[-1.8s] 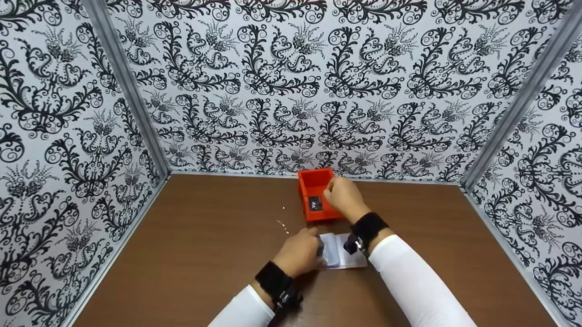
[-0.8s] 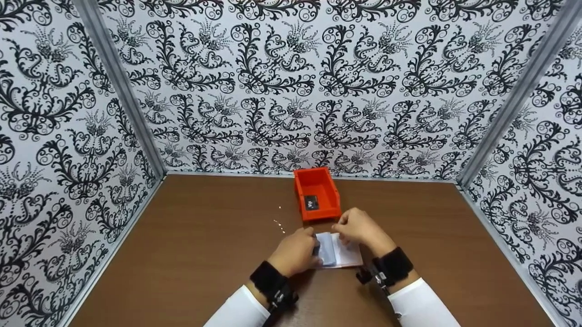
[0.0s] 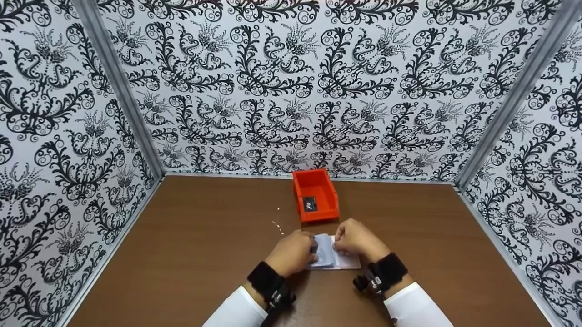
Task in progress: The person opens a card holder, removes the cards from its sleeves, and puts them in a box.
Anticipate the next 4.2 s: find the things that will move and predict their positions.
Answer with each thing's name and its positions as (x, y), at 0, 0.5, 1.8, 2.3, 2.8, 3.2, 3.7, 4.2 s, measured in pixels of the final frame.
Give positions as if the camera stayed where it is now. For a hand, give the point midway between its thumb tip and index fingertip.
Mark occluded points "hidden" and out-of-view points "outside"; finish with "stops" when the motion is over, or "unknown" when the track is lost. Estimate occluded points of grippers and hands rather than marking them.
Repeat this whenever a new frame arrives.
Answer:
right hand: (339, 249) (339, 250) (330, 255) (335, 252) (345, 245) (352, 243) (355, 247) (336, 247)

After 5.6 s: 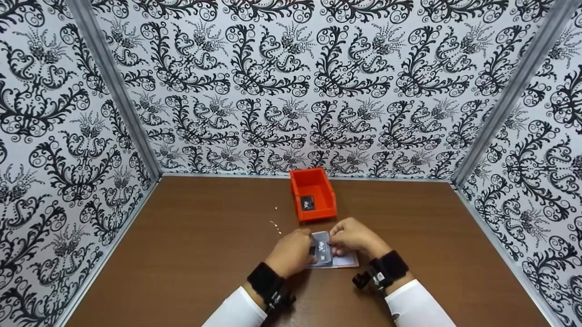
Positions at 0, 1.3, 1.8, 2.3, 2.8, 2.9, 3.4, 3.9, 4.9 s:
black VIP card: (322, 249) (339, 235) (329, 202) (316, 189) (312, 193) (311, 193) (308, 200) stops
right hand: (330, 246) (345, 234) (333, 203) (321, 193) (317, 195) (317, 197) (315, 202) (318, 197) (336, 222)

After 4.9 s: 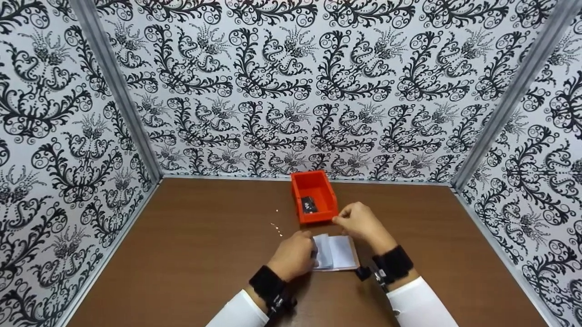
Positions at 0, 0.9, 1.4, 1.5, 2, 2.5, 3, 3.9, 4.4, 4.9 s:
right hand: (338, 225) (340, 244) (340, 243) (340, 243) (341, 243) (332, 248) (328, 254) (338, 248) (350, 247) (349, 246)

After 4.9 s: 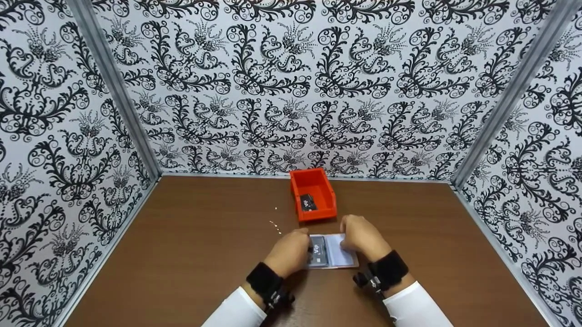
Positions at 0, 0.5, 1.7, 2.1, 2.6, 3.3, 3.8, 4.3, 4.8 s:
black VIP card: (317, 251) (317, 251) (321, 251) (321, 250) (323, 249) (324, 248) (334, 244) (334, 232) (329, 213)
right hand: (348, 244) (330, 248) (331, 249) (329, 243) (333, 241) (328, 249) (336, 243) (340, 234) (335, 214)

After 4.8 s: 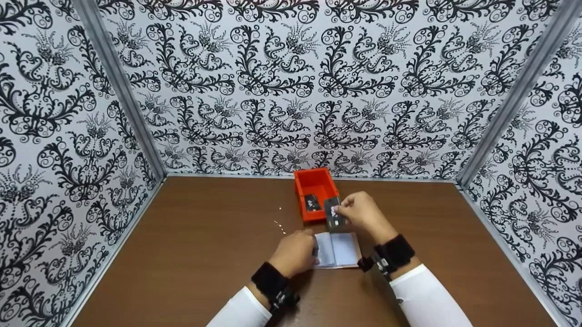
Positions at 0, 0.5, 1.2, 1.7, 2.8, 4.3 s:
black VIP card: (334, 213) (326, 195) (312, 197) (311, 203) stops
right hand: (339, 214) (329, 198) (315, 202) (320, 202) (334, 241) (343, 254)

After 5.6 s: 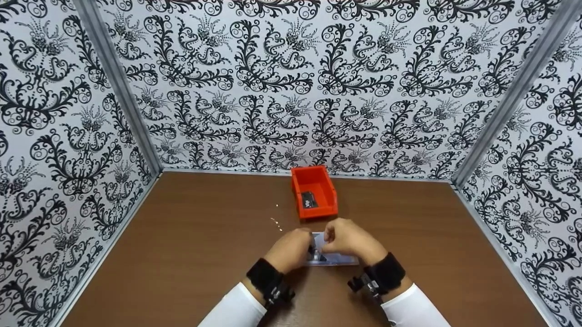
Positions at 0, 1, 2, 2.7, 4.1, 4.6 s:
right hand: (327, 250) (332, 251) (350, 244) (340, 235) (329, 242) (327, 243)

